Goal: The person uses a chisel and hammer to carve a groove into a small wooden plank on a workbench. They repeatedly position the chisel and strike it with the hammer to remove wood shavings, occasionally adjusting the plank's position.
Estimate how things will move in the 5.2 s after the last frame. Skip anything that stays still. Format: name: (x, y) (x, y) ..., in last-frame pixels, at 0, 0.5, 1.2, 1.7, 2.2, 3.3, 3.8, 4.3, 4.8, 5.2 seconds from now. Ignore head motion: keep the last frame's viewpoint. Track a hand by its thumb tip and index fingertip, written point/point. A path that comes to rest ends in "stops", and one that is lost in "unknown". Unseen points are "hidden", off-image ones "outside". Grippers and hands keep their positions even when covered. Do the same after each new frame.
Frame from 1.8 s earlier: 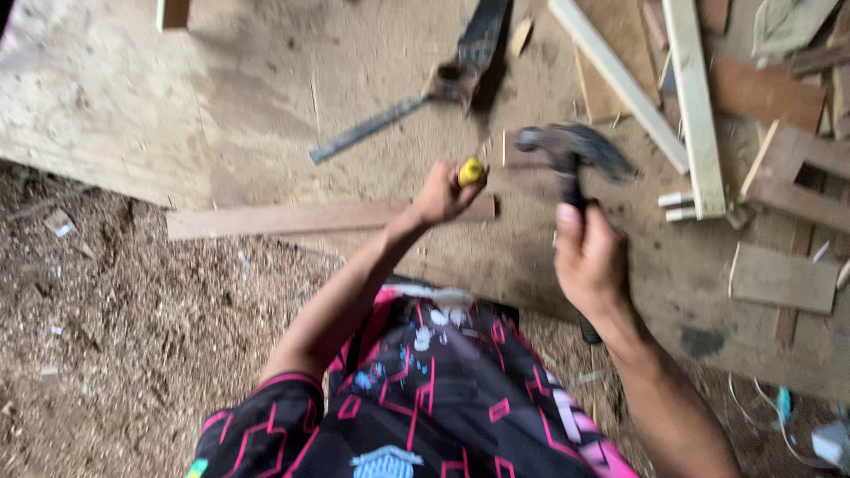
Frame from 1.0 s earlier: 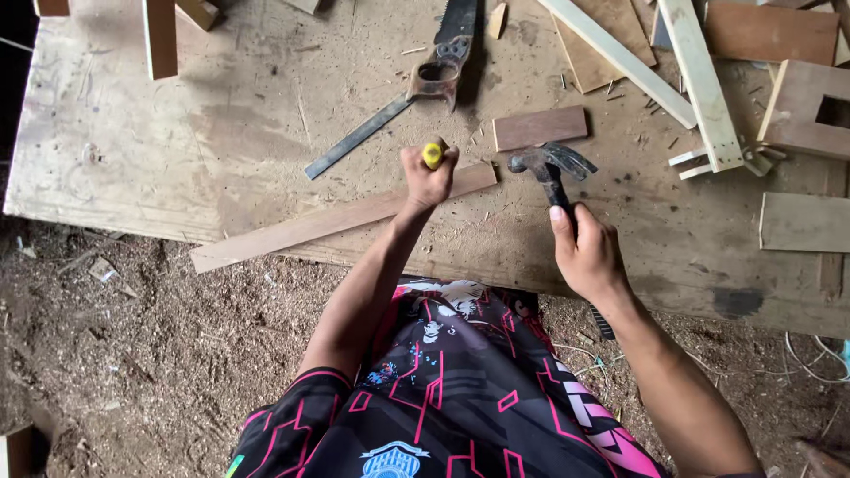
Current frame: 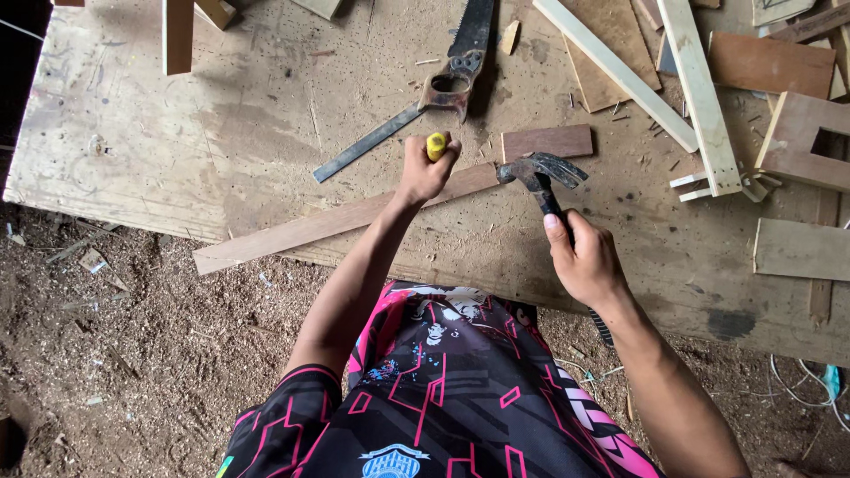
black-handled claw hammer: (549, 203) (547, 192) (513, 184) (521, 172) (525, 172) (530, 172) (618, 108) (576, 156) (567, 167) (546, 175)
yellow-handled chisel: (436, 147) (463, 161) (454, 162) (455, 163) (447, 164) (438, 156) (444, 157) (447, 158) (450, 159) (399, 154)
left hand: (455, 142)/(441, 164) (476, 167)/(467, 173) (471, 166)/(469, 172) (472, 167)/(466, 173) (462, 164)/(458, 176) (454, 152)/(449, 171) (459, 162)/(448, 172) (463, 165)/(454, 176) (464, 168)/(456, 172) (422, 135)/(411, 149)
right hand: (548, 221)/(558, 241) (552, 213)/(557, 233) (515, 197)/(526, 209) (518, 186)/(530, 205) (529, 192)/(536, 210) (533, 196)/(538, 215) (563, 159)/(554, 187) (533, 178)/(543, 204) (539, 183)/(536, 204) (543, 192)/(545, 213)

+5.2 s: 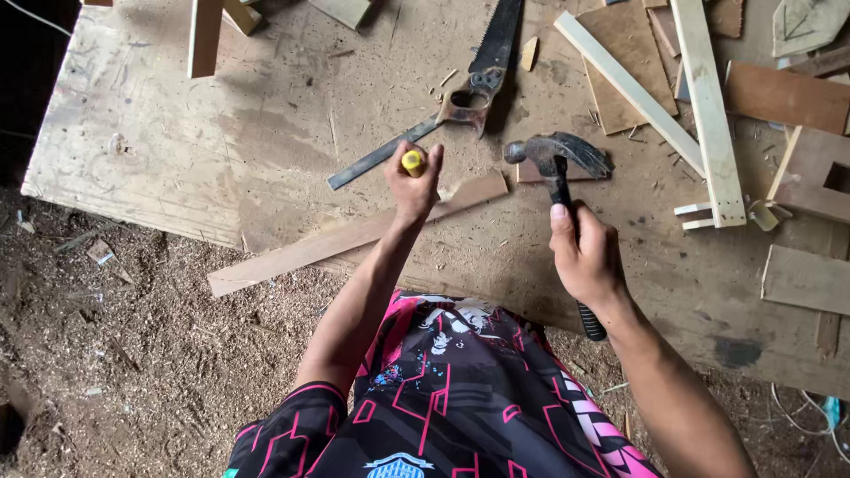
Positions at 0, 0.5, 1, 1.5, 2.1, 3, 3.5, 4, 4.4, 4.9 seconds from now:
black-handled claw hammer: (560, 194) (571, 203) (564, 207) (551, 208) (511, 171) (474, 173) (458, 190) (593, 220) (613, 192) (572, 144)
yellow-handled chisel: (414, 163) (437, 141) (434, 153) (446, 165) (444, 167) (449, 166) (448, 166) (495, 259) (486, 241) (480, 245)
long thin reddish wooden plank: (359, 234) (359, 234) (359, 234) (359, 234) (359, 234) (359, 234) (359, 234) (385, 236) (386, 227) (371, 228)
left hand: (438, 146)/(426, 160) (451, 138)/(451, 148) (456, 145)/(435, 168) (466, 164)/(451, 182) (462, 175)/(449, 185) (469, 177)/(458, 183) (465, 177)/(456, 180) (523, 301)/(527, 277) (504, 281)/(517, 269) (424, 219)/(419, 194)
right hand: (558, 211)/(558, 232) (549, 230)/(552, 250) (534, 238)/(539, 258) (535, 227)/(541, 246) (516, 188)/(518, 196) (521, 185)/(532, 203) (510, 207)/(518, 215) (576, 238)/(585, 246) (566, 230)/(577, 225) (448, 194)/(440, 173)

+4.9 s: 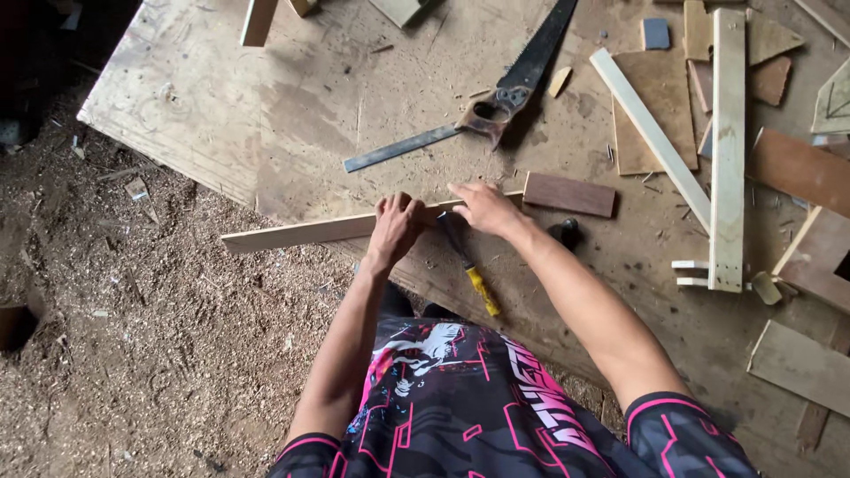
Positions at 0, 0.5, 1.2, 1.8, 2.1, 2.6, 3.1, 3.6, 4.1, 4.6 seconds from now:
yellow-handled chisel: (470, 268) (470, 268) (470, 268) (470, 268) (481, 259) (554, 214) (544, 194) (543, 189) (528, 196) (526, 202)
long thin reddish wooden plank: (371, 224) (373, 221) (375, 226) (374, 221) (371, 219) (372, 223) (371, 224) (376, 229) (390, 225) (377, 227)
left hand: (423, 226)/(422, 200) (429, 219)/(426, 204) (429, 220)/(423, 209) (428, 221)/(422, 210) (428, 215)/(423, 210) (430, 219)/(430, 213) (431, 219)/(431, 215) (431, 223)/(432, 216) (453, 210)/(446, 203) (445, 216)/(448, 211)
right hand: (451, 207)/(446, 183) (459, 199)/(465, 200) (458, 210)/(461, 209) (462, 250)/(493, 246) (488, 273)/(500, 272) (580, 204)/(583, 208) (574, 178)/(576, 188) (575, 167)/(580, 186) (540, 181)/(547, 176) (517, 200)/(531, 184)

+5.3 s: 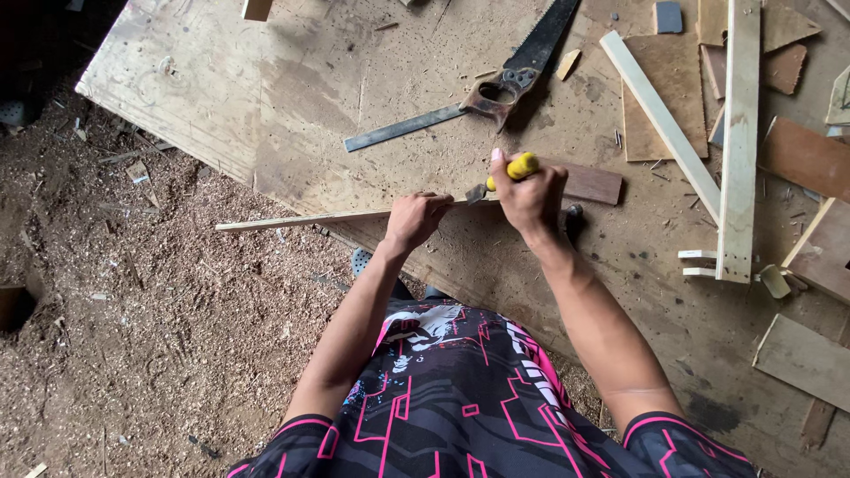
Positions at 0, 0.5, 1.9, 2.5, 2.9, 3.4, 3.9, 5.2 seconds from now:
black-handled claw hammer: (572, 223) (572, 223) (572, 223) (564, 264) (573, 246) (595, 232) (594, 242) (596, 249)
yellow-handled chisel: (505, 175) (510, 177) (508, 188) (492, 164) (491, 169) (497, 183) (502, 188) (509, 255)
left hand: (450, 207)/(452, 201) (447, 205)/(451, 196) (521, 202)/(524, 174) (518, 156)/(504, 179) (516, 168)/(500, 186) (521, 183)/(506, 196) (526, 191)/(514, 203) (527, 289)/(533, 273)
right hand: (502, 152)/(503, 179) (507, 156)/(513, 165) (503, 214)/(515, 212) (561, 279)/(581, 270) (569, 269)/(583, 266) (606, 252)/(612, 257) (608, 266)/(607, 261) (606, 274)/(616, 288)

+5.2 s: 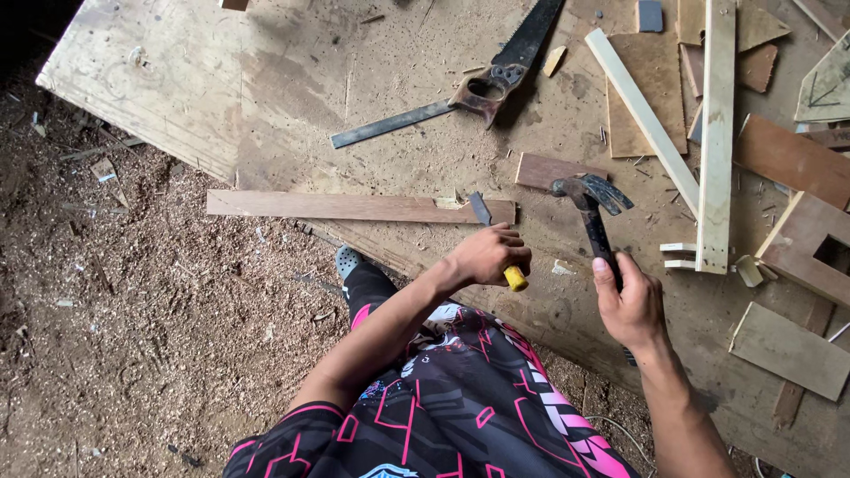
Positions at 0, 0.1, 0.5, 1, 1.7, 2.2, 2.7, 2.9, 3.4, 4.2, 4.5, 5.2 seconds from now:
black-handled claw hammer: (596, 234) (591, 231) (601, 222) (593, 201) (568, 199) (599, 217) (610, 208) (605, 203) (591, 202) (585, 191) (561, 205) (618, 223)
yellow-handled chisel: (498, 246) (493, 237) (484, 190) (496, 166) (496, 171) (499, 246) (482, 195) (484, 167) (488, 166) (487, 172) (500, 179) (477, 231)
left hand: (516, 278)/(521, 263) (517, 274)/(517, 260) (503, 190)/(497, 202) (517, 173)/(502, 184) (513, 183)/(511, 185) (514, 274)/(520, 269) (500, 193)/(488, 206) (501, 175)/(485, 184) (501, 178)/(487, 184) (503, 181)/(490, 189) (511, 192)/(504, 193) (493, 272)/(491, 265)
right hand: (595, 261)/(604, 275) (593, 261)/(602, 275) (604, 253)/(610, 267) (597, 230)/(603, 243) (577, 228)/(586, 240) (597, 245)/(607, 260) (611, 237)/(617, 253) (606, 231)/(613, 249) (594, 230)/(609, 248) (599, 224)/(599, 236) (562, 229)/(577, 236) (609, 249)/(606, 265)

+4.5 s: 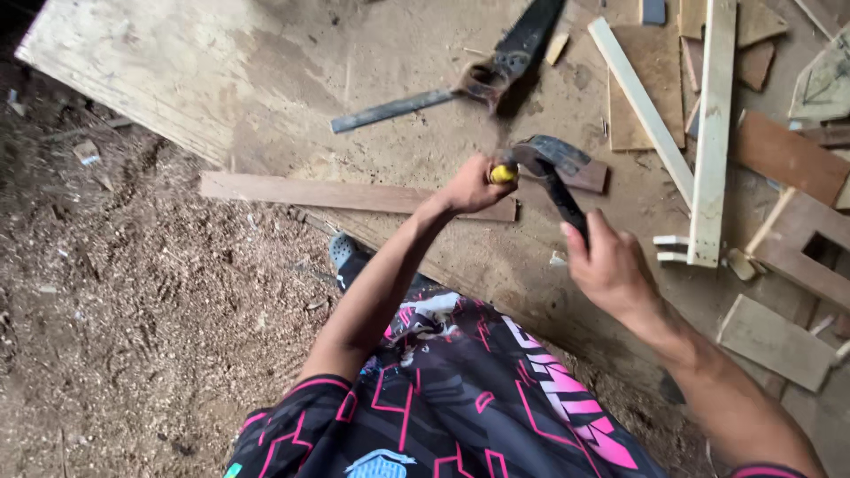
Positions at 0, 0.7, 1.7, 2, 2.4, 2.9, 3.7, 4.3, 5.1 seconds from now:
black-handled claw hammer: (564, 202) (621, 221) (599, 222) (597, 221) (590, 222) (574, 193) (682, 149) (576, 201) (632, 216)
yellow-handled chisel: (501, 174) (476, 226) (443, 154) (456, 155) (466, 160) (481, 161) (489, 163) (497, 164) (510, 228)
left hand: (512, 188)/(505, 188) (492, 268)/(490, 261) (465, 158)/(457, 172) (475, 162)/(465, 176) (482, 168)/(472, 176) (494, 171)/(482, 176) (505, 173)/(492, 176) (513, 179)/(509, 175) (533, 249)/(529, 242)
right hand: (565, 225)/(579, 233) (611, 246)/(608, 262) (596, 245)/(598, 257) (596, 245)/(600, 256) (591, 250)/(595, 263) (578, 221)/(579, 225) (635, 200)/(638, 202) (572, 226)/(579, 239) (622, 243)/(610, 262)

